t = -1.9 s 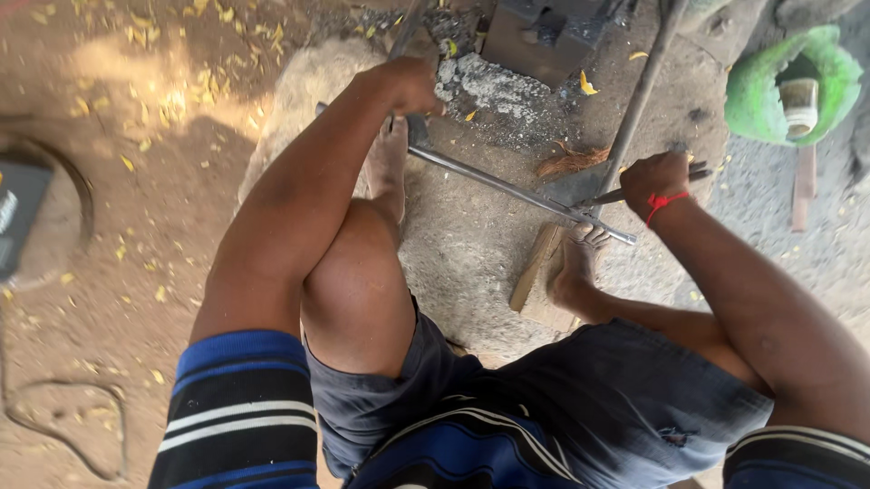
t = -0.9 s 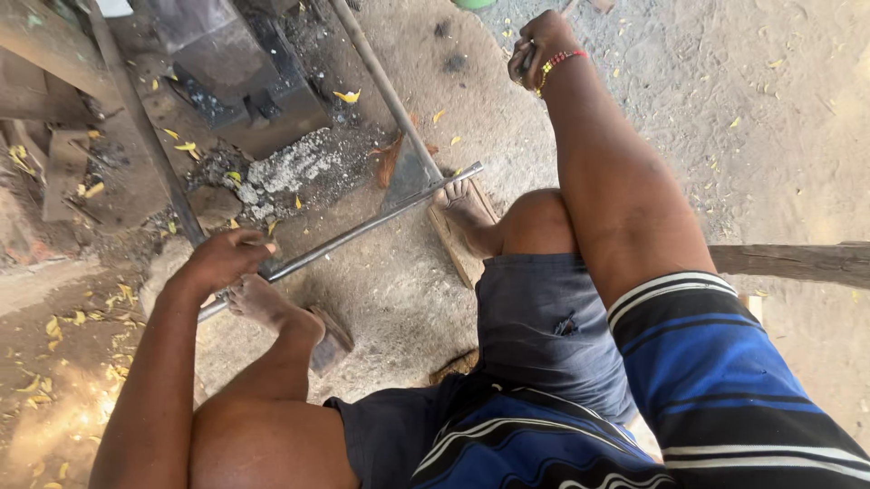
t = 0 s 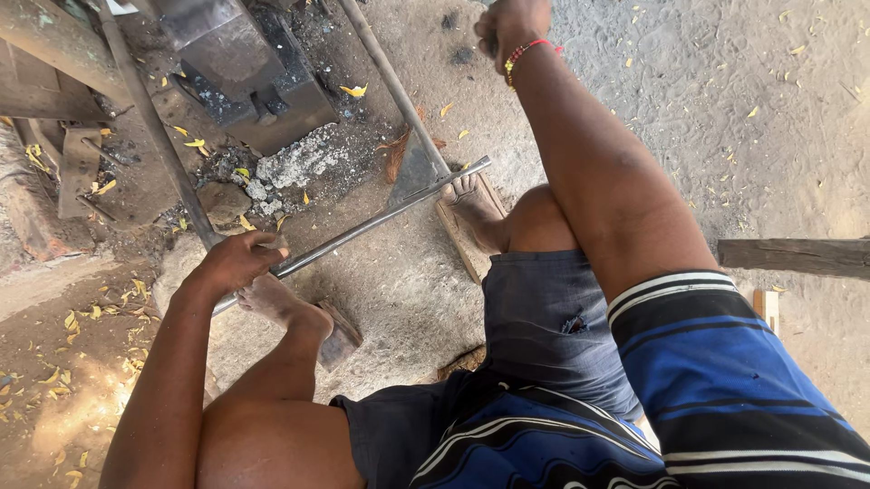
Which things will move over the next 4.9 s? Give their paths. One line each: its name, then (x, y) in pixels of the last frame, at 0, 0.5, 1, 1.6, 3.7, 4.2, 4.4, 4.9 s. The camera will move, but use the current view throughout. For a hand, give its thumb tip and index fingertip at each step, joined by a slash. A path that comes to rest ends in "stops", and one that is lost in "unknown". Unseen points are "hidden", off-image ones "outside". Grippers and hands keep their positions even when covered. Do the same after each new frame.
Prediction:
long metal tongs: (489, 20) (478, 28) (478, 1) outside (439, 65) (415, 65) (357, 61) (358, 71)
left hand: (287, 256)/(269, 239) (285, 251)/(268, 238) (282, 246)/(271, 233) (300, 247)/(286, 231) (340, 278)/(331, 268) (367, 256)/(354, 237) (375, 259)/(363, 239) (383, 253)/(371, 238)
right hand: outside/(498, 7) (469, 23)/(473, 27) (463, 30)/(466, 33) (475, 33)/(473, 31) (433, 41)/(435, 48) (451, 104)/(444, 95) (396, 93)/(389, 86) (399, 109)/(385, 96)

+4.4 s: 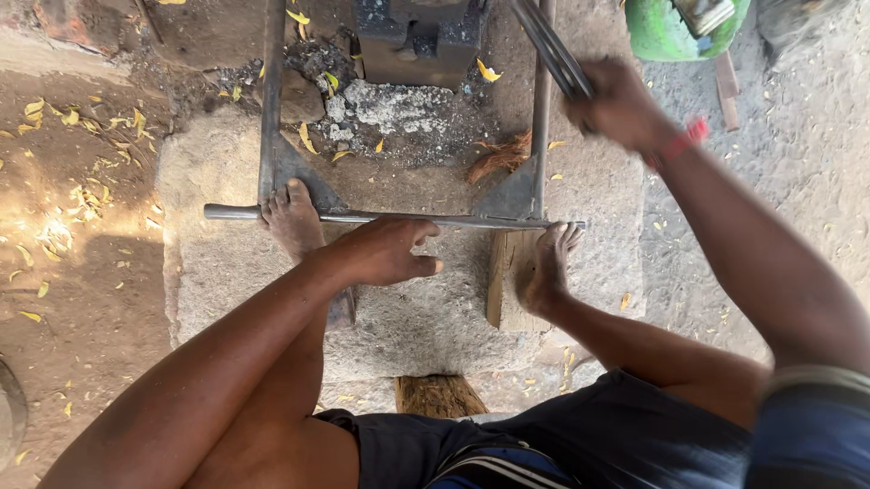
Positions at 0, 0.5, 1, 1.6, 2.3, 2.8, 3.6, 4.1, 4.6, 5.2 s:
long metal tongs: (551, 48) (541, 58) (524, 67) (526, 51) (491, 67) (482, 62) (462, 39) (471, 47) (470, 46) (494, 57)
left hand: (439, 271)/(430, 232) (449, 268)/(438, 235) (459, 253)/(445, 214) (460, 252)/(447, 212) (446, 225)/(434, 190) (458, 183)/(446, 155) (470, 71)/(446, 108) (486, 89)/(477, 100) (488, 81)/(483, 96) (513, 100)/(507, 112)
right hand: (565, 110)/(561, 96) (551, 125)/(547, 102) (545, 149)/(549, 135) (547, 123)/(548, 110) (495, 107)/(479, 100) (470, 104)/(464, 108) (451, 118)/(445, 116) (458, 106)/(453, 110) (457, 97)/(454, 104) (481, 112)/(483, 110)

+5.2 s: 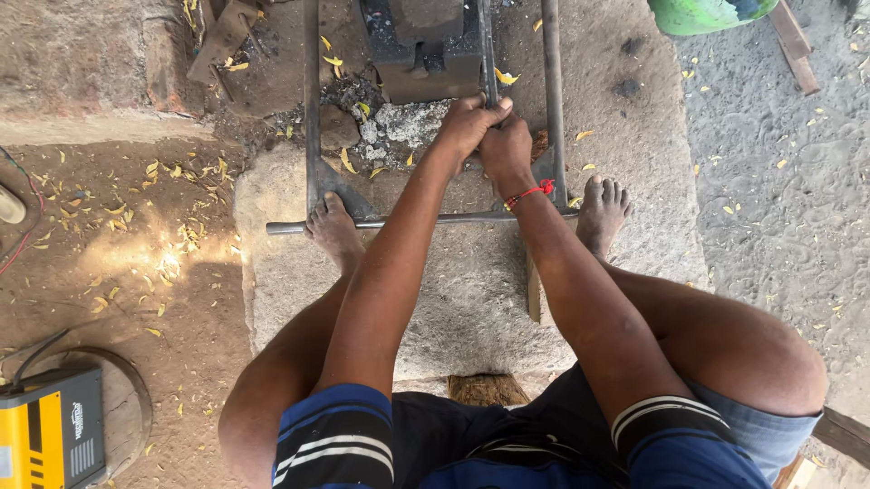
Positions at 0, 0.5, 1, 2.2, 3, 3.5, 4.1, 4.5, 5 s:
long metal tongs: (488, 68) (516, 81) (534, 98) (530, 109) (518, 95) (511, 84) (497, 76) (486, 74) (492, 71)
flat metal blade workpiece: hidden outside (493, 9) (486, 27) hidden hidden hidden hidden hidden
left hand: (509, 103)/(507, 115) (544, 119)/(536, 131) (571, 138)/(556, 152) (570, 150)/(557, 163) (553, 133)/(546, 148) (543, 121)/(539, 135) (525, 111)/(521, 120) (514, 106)/(511, 113) (508, 107)/(505, 120)
right hand: (483, 118)/(486, 116) (516, 140)/(516, 150) (541, 158)/(541, 173) (544, 178)/(542, 186) (525, 155)/(528, 171) (515, 146)/(516, 156) (499, 136)/(502, 144) (488, 131)/(490, 142) (484, 126)/(483, 139)

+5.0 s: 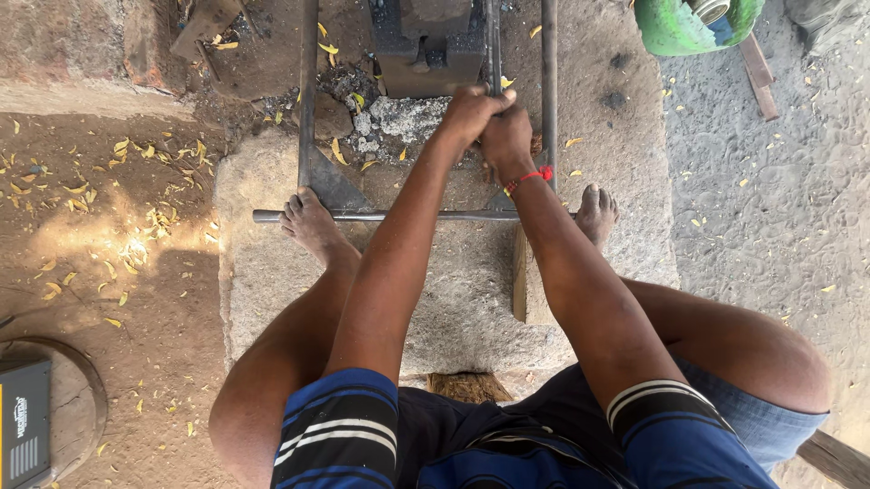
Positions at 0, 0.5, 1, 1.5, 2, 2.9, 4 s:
long metal tongs: (493, 57) (492, 56) (508, 73) (541, 89) (559, 98) (545, 102) (519, 89)
left hand: (507, 96)/(502, 109) (505, 88)/(499, 98) (530, 103)/(505, 105) (566, 127)/(557, 134) (598, 136)/(579, 154) (577, 141)/(563, 154) (546, 123)/(540, 136)
right hand: (482, 113)/(480, 126) (473, 98)/(471, 114) (495, 129)/(495, 141) (535, 146)/(537, 160) (567, 163)/(568, 178) (551, 164)/(552, 176) (519, 144)/(520, 157)

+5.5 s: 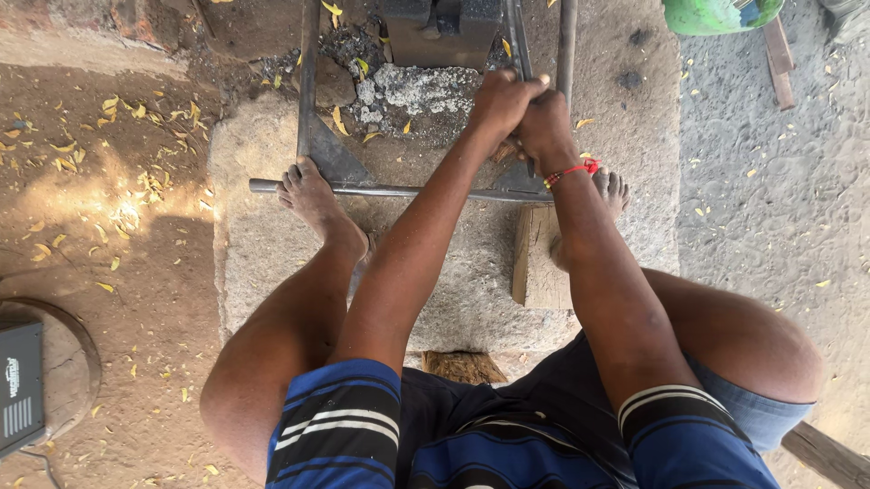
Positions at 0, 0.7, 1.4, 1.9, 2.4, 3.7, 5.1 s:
long metal tongs: (519, 48) (538, 57) (556, 64) (562, 71) (569, 75) (579, 83) (521, 44)
left hand: (544, 78)/(536, 93) (569, 95)/(558, 111) (590, 98)/(574, 118) (601, 102)/(581, 123) (611, 109)/(588, 128) (612, 126)/(592, 145) (535, 79)/(525, 93)
right hand: (512, 99)/(509, 113) (534, 123)/(536, 135) (552, 126)/(555, 142) (564, 134)/(567, 149) (574, 139)/(578, 152) (576, 154)/(576, 168) (497, 97)/(494, 110)

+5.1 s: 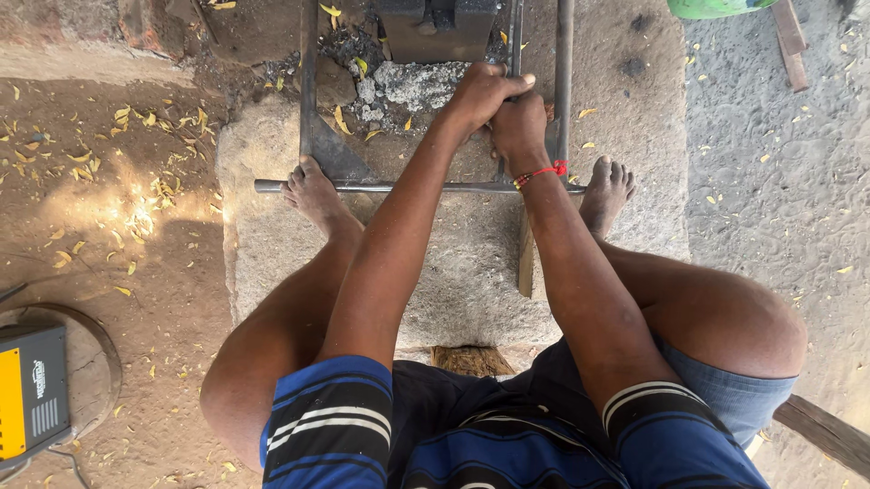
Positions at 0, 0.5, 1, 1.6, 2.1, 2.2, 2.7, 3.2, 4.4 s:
long metal tongs: (515, 43) (494, 34) (483, 18) (495, 20) (541, 44) (550, 46) (573, 66) (584, 86) (568, 87)
left hand: (530, 78)/(522, 92) (510, 65)/(495, 79) (494, 46)/(485, 56) (507, 49)/(495, 64) (561, 72)/(551, 92) (571, 75)/(562, 91) (601, 98)/(587, 121) (625, 127)/(601, 150) (600, 113)/(589, 129)
right hand: (492, 98)/(490, 111) (476, 88)/(473, 100) (464, 62)/(465, 68) (478, 69)/(477, 76) (526, 95)/(528, 109) (534, 101)/(537, 116) (565, 126)/(573, 143) (589, 161)/(590, 170) (572, 149)/(570, 160)

